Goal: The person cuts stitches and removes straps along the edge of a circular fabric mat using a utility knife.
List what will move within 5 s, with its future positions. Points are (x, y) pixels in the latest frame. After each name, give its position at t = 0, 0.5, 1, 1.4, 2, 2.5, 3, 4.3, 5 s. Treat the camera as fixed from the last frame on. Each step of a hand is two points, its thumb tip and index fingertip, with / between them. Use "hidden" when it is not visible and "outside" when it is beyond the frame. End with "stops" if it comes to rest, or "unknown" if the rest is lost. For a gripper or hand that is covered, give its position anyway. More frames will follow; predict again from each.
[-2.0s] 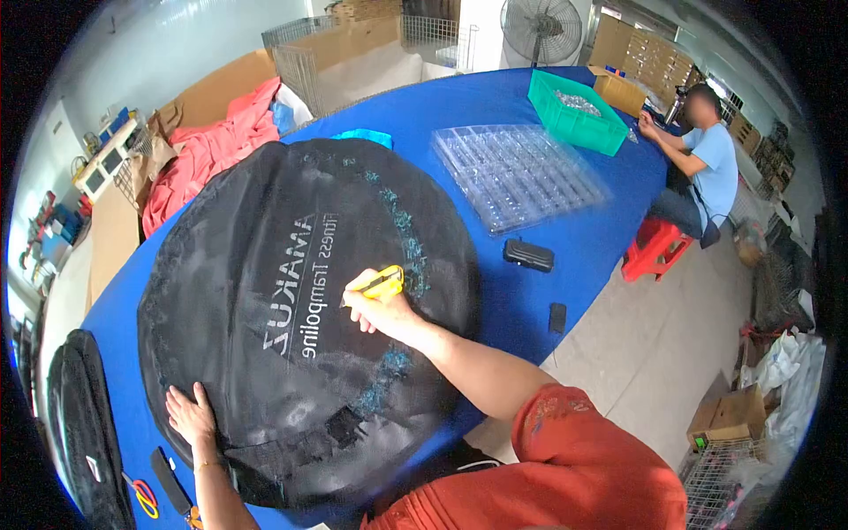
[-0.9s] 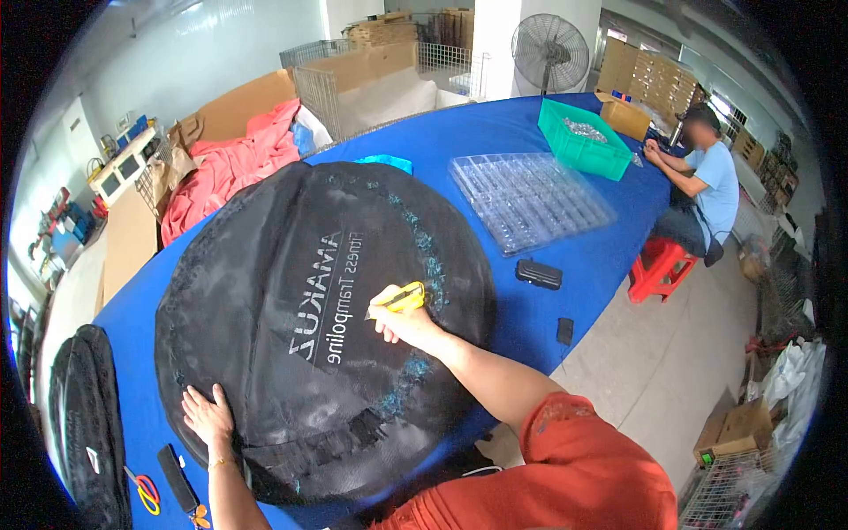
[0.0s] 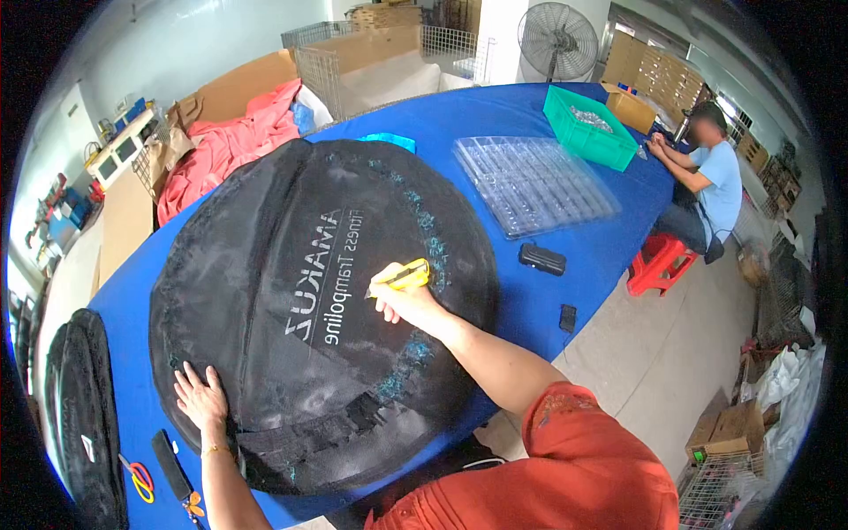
yellow utility knife: (405, 277) (408, 275) (405, 276) (406, 273) (404, 275) (404, 275) (404, 274) (406, 279) (408, 362)
black webbing strap: (310, 431) (310, 431) (310, 431) (310, 431) (323, 430) (322, 411) (309, 425) (313, 432) (311, 433)
left hand: (210, 369)/(182, 365) (213, 369)/(186, 363) (213, 367)/(185, 362) (198, 365)/(184, 360) (300, 441)/(294, 429) (264, 410)/(260, 403) (228, 456)/(228, 438) (368, 403)/(360, 402) (368, 405)/(361, 401)
right hand: (371, 285)/(374, 285) (376, 285)/(377, 284) (381, 283)/(377, 284) (376, 282)/(375, 282) (376, 285)/(375, 283) (376, 285)/(374, 284) (378, 284)/(374, 282) (374, 282)/(377, 287) (382, 385)/(384, 384)

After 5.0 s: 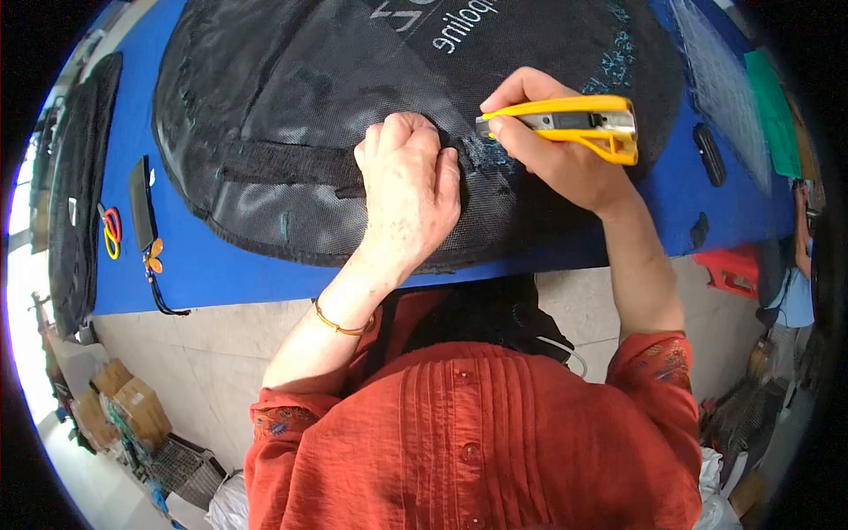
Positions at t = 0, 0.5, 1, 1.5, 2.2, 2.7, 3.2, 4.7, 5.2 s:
yellow utility knife: (562, 125) (553, 123) (546, 129) (547, 133) (547, 127) (548, 132) stops
right hand: (498, 136)/(501, 136) (489, 128)/(493, 124) (481, 127)/(484, 118) (485, 130)/(489, 121) (479, 128)/(483, 121) (485, 132)/(487, 122) stops

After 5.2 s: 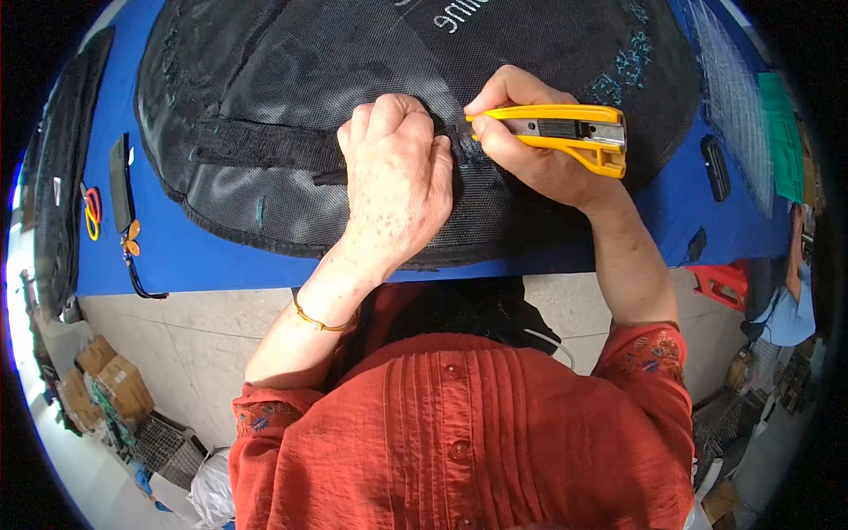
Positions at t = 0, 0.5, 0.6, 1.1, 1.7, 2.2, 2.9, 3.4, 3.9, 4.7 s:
yellow utility knife: (551, 131) (564, 123) (564, 121) (553, 127) (554, 127) (555, 127) (553, 127) (554, 114) (547, 125) (550, 123)
right hand: (483, 126)/(489, 116) (486, 133)/(499, 130) (484, 124)/(496, 122) (480, 116)/(487, 105) (481, 114)/(487, 104) (480, 117)/(485, 105) (480, 123)/(483, 113) (481, 126)/(491, 122) (475, 127)/(481, 113) (479, 127)/(485, 121)

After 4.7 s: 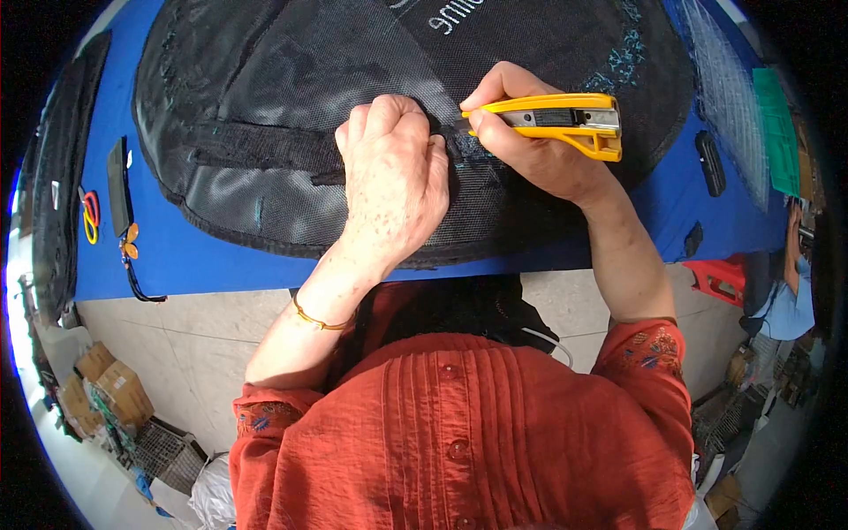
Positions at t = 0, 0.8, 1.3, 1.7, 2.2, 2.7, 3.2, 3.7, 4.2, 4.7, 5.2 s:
yellow utility knife: (546, 121) (575, 84) (552, 87) (547, 88) (535, 97) (540, 105) (546, 103) (605, 163) (554, 196) stops
left hand: (434, 145)/(427, 128) (437, 142)/(425, 132) (438, 141)/(423, 121) (436, 142)/(420, 122) (436, 147)/(427, 128) (435, 147)/(427, 135) (459, 157)/(428, 135) (446, 150)/(426, 132) (433, 149)/(427, 130) stops
right hand: (476, 126)/(482, 119) (512, 65)/(505, 61) (487, 67)/(494, 62) (484, 70)/(497, 65) (489, 74)/(503, 65) (484, 71)/(505, 68) (483, 71)/(494, 65) (551, 102)/(546, 87) (495, 149)/(499, 132) (484, 152)/(496, 130) (490, 154)/(493, 142)

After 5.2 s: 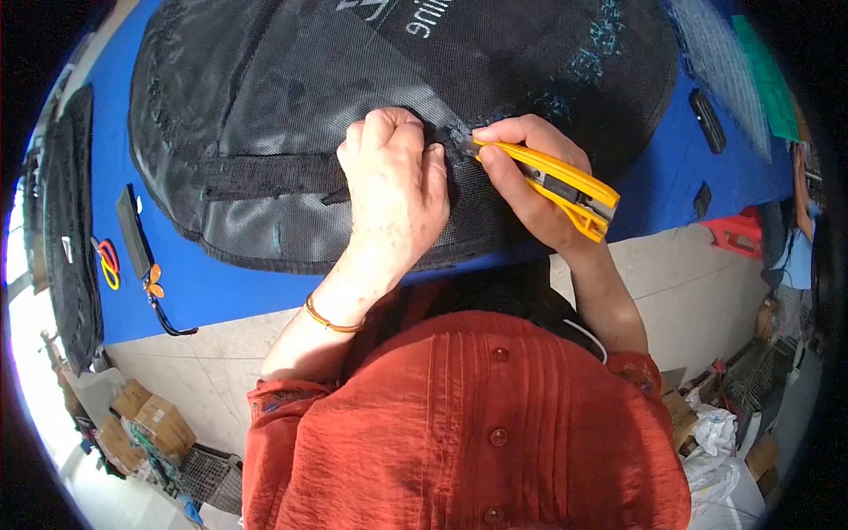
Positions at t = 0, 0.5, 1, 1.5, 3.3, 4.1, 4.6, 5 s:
yellow utility knife: (549, 183) (547, 180) (541, 176) (544, 174) (538, 167) (537, 166) (545, 164) (542, 160)
right hand: (486, 151)/(487, 139) (489, 146)/(486, 127) (476, 151)/(483, 130) (481, 148)/(483, 130) (480, 137)/(477, 117) (478, 140)/(481, 121) (481, 143)/(482, 133) (468, 161)/(486, 125)

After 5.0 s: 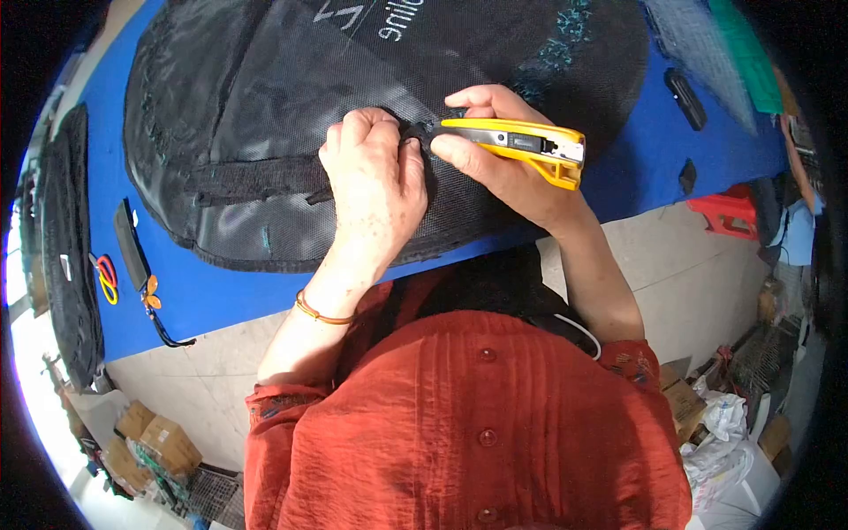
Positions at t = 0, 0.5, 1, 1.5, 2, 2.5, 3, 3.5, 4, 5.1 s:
yellow utility knife: (514, 143) (519, 139) (516, 136) (511, 161) (511, 150) (498, 156) (484, 150) (483, 149) (481, 153) (499, 164)
right hand: (442, 150)/(457, 115) (480, 150)/(492, 103) (538, 137)/(518, 110) (521, 181)/(533, 160) (516, 170)/(517, 168) (491, 167)/(484, 121) (488, 160)/(468, 121) (482, 159)/(466, 124) (481, 163)/(466, 129) (497, 174)/(484, 138)

